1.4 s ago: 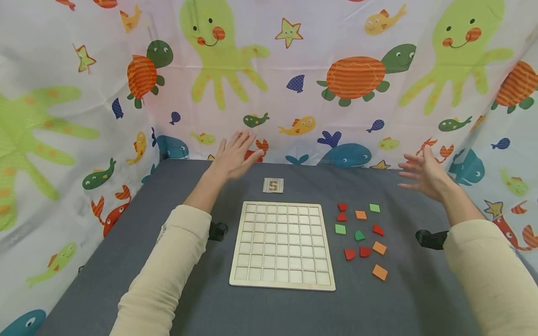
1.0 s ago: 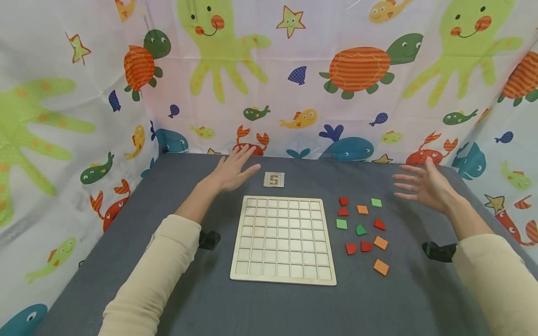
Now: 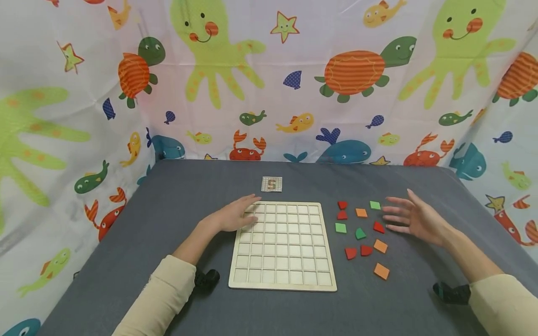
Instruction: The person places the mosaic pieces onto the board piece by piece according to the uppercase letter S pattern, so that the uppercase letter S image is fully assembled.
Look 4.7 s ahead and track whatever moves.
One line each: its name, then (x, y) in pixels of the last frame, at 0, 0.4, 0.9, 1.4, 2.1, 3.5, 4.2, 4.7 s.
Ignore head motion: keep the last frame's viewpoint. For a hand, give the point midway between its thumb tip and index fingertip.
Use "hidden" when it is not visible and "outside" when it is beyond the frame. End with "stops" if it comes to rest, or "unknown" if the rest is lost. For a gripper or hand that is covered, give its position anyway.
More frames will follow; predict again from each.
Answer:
red quarter-circle mosaic piece: (378, 227) (378, 227) (378, 227) (378, 227) (376, 226) (375, 223) (363, 213) (351, 209)
right hand: (396, 195) (388, 204) (383, 211) (374, 219) (372, 221) (370, 219) (360, 213) (349, 210)

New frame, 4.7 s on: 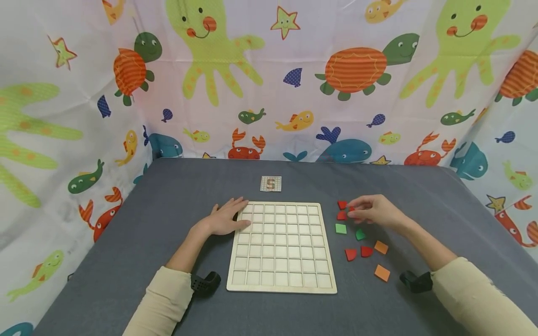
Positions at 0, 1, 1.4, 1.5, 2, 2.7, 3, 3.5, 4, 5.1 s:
red quarter-circle mosaic piece: (351, 209) (319, 207) (310, 208) (309, 209) (297, 212) (291, 214) (290, 217) (290, 218) (295, 219) (295, 219)
right hand: (349, 210) (318, 207) (310, 209) (308, 209) (297, 213) (291, 215) (290, 216) (291, 215) (298, 209) (313, 202)

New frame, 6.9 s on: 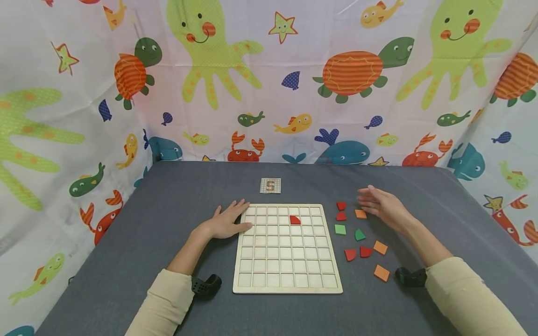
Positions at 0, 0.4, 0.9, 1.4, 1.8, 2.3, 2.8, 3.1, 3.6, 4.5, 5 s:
orange square mosaic piece: (361, 214) (361, 214) (360, 216) (359, 217) (359, 217) (358, 216) (356, 211) (349, 208) (338, 208) (316, 210) (304, 211)
right hand: (364, 188) (362, 190) (360, 198) (357, 209) (357, 212) (356, 213) (354, 208) (348, 206) (337, 205) (314, 207) (303, 208)

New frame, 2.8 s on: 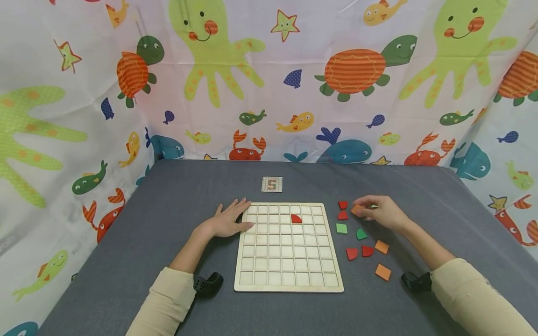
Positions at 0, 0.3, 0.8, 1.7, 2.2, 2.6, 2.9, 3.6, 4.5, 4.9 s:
orange square mosaic piece: (357, 210) (351, 208) (339, 207) (317, 209) (306, 210) (299, 211) (292, 212) (286, 215) stops
right hand: (356, 208) (349, 205) (339, 204) (316, 206) (305, 207) (298, 209) (292, 210) (284, 213) stops

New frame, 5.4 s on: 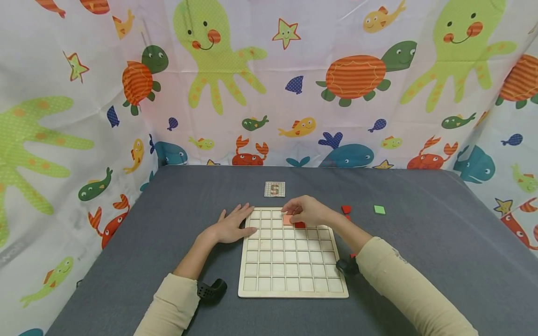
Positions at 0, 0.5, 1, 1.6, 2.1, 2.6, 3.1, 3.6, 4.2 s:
right hand: (288, 217) (288, 216) (285, 216) (288, 207) (306, 194) (319, 196) (330, 200) (340, 205) (344, 217)

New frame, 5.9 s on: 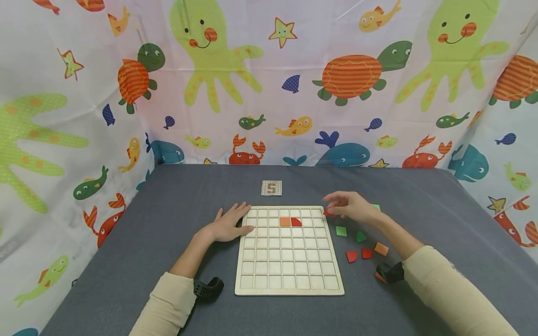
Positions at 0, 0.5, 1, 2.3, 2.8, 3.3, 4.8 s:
red quarter-circle mosaic piece: (327, 213) (311, 213) (297, 215) (275, 220) stops
right hand: (327, 205) (311, 205) (298, 207) (274, 214) stops

